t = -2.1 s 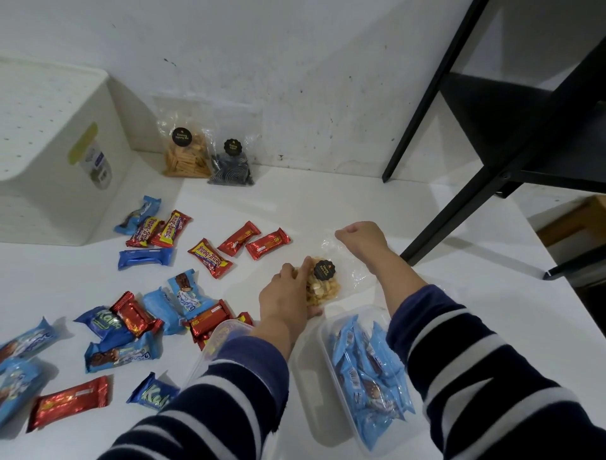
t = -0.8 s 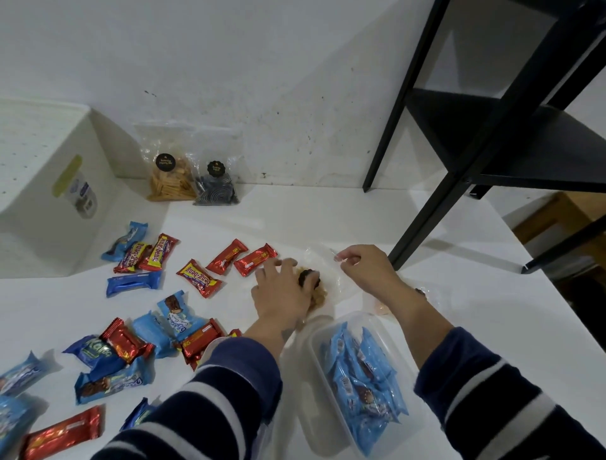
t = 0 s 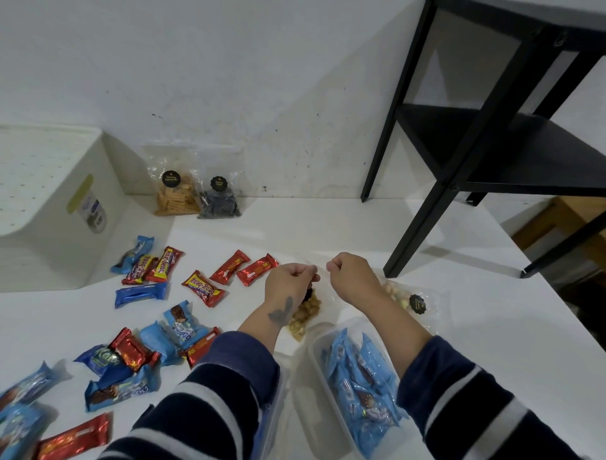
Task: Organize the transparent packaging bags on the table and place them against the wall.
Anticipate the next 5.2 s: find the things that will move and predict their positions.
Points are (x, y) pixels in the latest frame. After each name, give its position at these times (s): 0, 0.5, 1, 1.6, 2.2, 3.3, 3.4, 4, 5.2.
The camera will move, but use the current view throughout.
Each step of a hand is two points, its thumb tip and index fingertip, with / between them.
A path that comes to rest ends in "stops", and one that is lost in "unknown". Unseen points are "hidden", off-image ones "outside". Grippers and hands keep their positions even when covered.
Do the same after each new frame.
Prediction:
clear bag of peanuts: (306, 307) (299, 297) (288, 287) (254, 198) stops
clear bag of pastel candies: (412, 303) (412, 303) (412, 303) (412, 303) (412, 303) (398, 301) (384, 298) (298, 289) (298, 294)
left hand: (312, 264)/(318, 274) (289, 313)/(286, 270) (268, 287)/(261, 256) (235, 298)/(220, 252) (235, 297)/(222, 253) (380, 313)/(390, 276) (367, 310)/(375, 272) (300, 322)/(278, 277) (305, 323)/(281, 264)
right hand: (333, 262)/(332, 274) (328, 253)/(322, 255) (310, 275)/(295, 246) (267, 187)/(253, 165) (275, 235)/(269, 223) (440, 324)/(435, 317) (425, 322)/(420, 314) (338, 272)/(326, 266) (316, 257)/(319, 260)

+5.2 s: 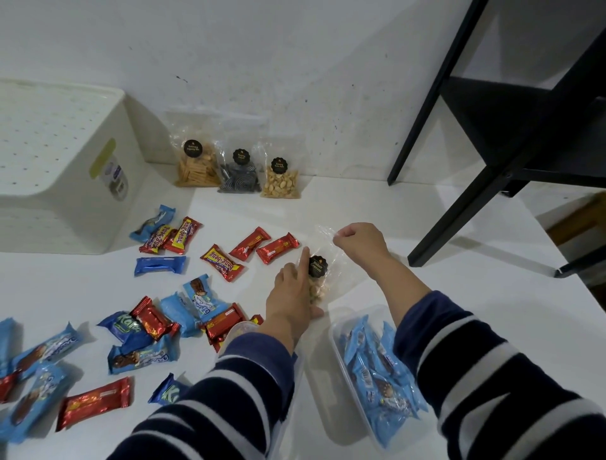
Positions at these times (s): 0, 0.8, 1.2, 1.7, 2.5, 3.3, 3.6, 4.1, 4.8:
clear bag of pastel candies: (319, 277) (319, 276) (319, 276) (319, 276) (316, 295) (312, 269) (314, 257) (316, 182) (315, 180)
left hand: (324, 306)/(303, 245) (327, 306)/(304, 245) (327, 305)/(303, 245) (325, 306)/(303, 245) (324, 240)/(327, 250) (295, 283)/(301, 250) (294, 278)/(282, 234) (273, 288)/(264, 225) (266, 254)/(261, 211)
right hand: (341, 241)/(342, 244) (330, 230)/(326, 232) (322, 229)/(320, 227) (349, 246)/(350, 244) (336, 249)/(335, 254) (326, 262)/(328, 240) (340, 258)/(323, 226) (339, 183)/(326, 155) (294, 211)/(290, 192)

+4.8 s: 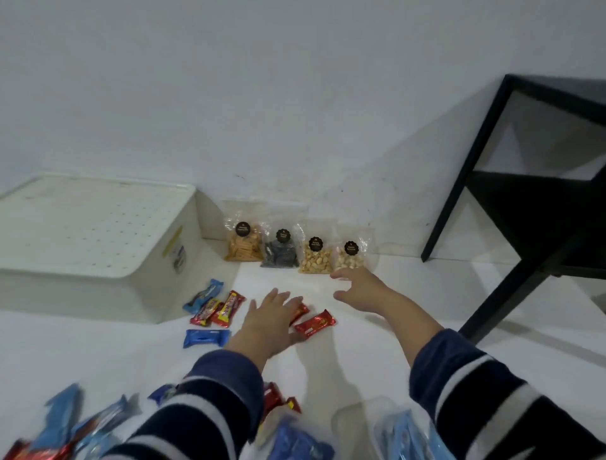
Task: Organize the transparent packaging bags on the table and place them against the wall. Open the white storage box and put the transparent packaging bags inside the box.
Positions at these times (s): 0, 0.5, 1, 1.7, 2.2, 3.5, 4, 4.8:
white perforated box lid: (83, 220) (83, 220) (83, 220) (113, 231) (32, 221) outside outside hidden
left hand: (306, 334)/(302, 290) (115, 304)/(126, 279) outside (26, 206)/(19, 200) outside outside outside (217, 249)/(224, 237)
right hand: (332, 292)/(329, 273) (181, 289)/(193, 262) (67, 291)/(103, 259) (129, 216)/(176, 202) (54, 208)/(122, 184) outside/(35, 375) outside (243, 278)/(260, 265)

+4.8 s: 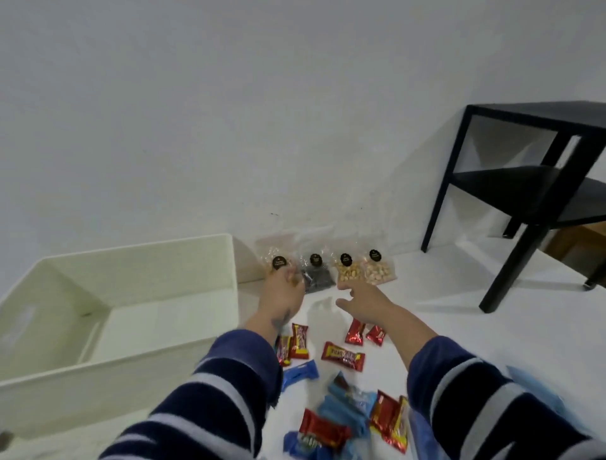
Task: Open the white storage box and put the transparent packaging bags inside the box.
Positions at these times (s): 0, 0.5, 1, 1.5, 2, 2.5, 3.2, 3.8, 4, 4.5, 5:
clear bag of peanuts: (348, 268) (348, 268) (348, 268) (348, 268) (348, 268) (348, 268) (348, 271) (347, 273) (347, 275) (331, 266) (226, 224)
clear bag of pastel candies: (377, 266) (377, 266) (377, 266) (377, 266) (377, 266) (377, 266) (377, 266) (378, 267) (374, 269) (373, 258) (281, 220)
clear bag of orange crackers: (277, 264) (284, 272) (279, 258) (201, 212) (91, 299) (102, 306) stops
clear bag of dark snacks: (317, 270) (313, 272) (306, 267) (248, 216) (145, 293) (141, 307) (144, 301) stops
left hand: (305, 281)/(299, 269) (286, 281)/(268, 256) (276, 271)/(263, 234) (202, 228)/(170, 181) (88, 320)/(63, 270) (90, 324)/(76, 284) (243, 263)/(240, 249) (348, 271)/(340, 265) (348, 272)/(335, 260) (323, 269)/(322, 247) (215, 229)/(210, 199)
right hand: (334, 300)/(336, 286) (317, 274)/(321, 251) (325, 264)/(317, 242) (269, 210)/(261, 182) (168, 282)/(160, 257) (142, 305)/(154, 274) (267, 256)/(265, 246) (394, 265)/(384, 256) (384, 261)/(376, 249) (396, 246)/(378, 235) (301, 210)/(283, 190)

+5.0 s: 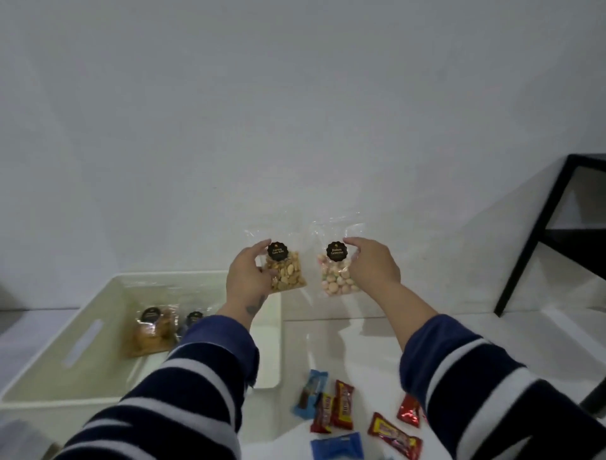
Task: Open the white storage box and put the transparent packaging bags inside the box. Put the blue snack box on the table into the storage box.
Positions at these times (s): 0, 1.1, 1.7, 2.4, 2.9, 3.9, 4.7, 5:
clear bag of peanuts: (282, 265) (223, 328) stops
clear bag of pastel candies: (338, 267) (252, 331) (255, 318) stops
clear tub of light blue snacks: hidden hidden hidden outside outside outside (251, 314) (214, 325)
clear tub of dark blue snacks: hidden hidden outside outside outside outside (249, 387) (208, 374)
left hand: (271, 270)/(270, 239) (201, 330)/(213, 303) (314, 348)/(326, 337) outside outside outside (223, 294)/(207, 259) (193, 312)/(184, 285)
right hand: (362, 260)/(344, 236) (248, 315)/(257, 297) (352, 358)/(341, 335) outside outside outside (280, 297)/(303, 255) (240, 315)/(260, 281)

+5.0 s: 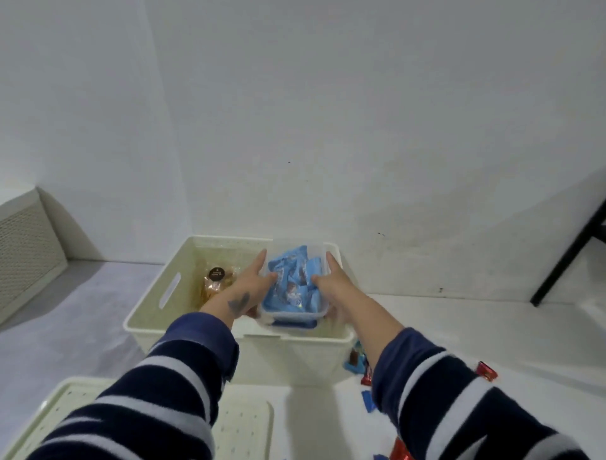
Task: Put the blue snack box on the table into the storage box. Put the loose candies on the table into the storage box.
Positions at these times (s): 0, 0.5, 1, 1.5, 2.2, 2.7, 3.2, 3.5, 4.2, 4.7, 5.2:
clear tub of light blue snacks: (294, 283) (290, 315) (304, 316) (325, 323) stops
small handful of wrapped candies: outside outside outside outside outside outside outside outside outside outside (309, 417)
large handful of wrapped candies: outside outside outside outside outside outside (393, 439) (390, 435) (408, 459) outside (406, 371)
light blue wrapped candy: outside outside outside outside outside outside (320, 412) (328, 405) stops
left hand: (275, 270)/(263, 247) (274, 326)/(263, 292) (286, 329)/(290, 302) (331, 304)/(332, 285) outside outside outside/(362, 440) outside/(367, 447) outside outside outside/(322, 416)
right hand: (314, 277)/(328, 250) (312, 310)/(309, 290) (324, 301)/(336, 278) (366, 318)/(366, 299) outside outside outside/(385, 439) outside/(389, 441) outside outside (443, 416)/(435, 395)

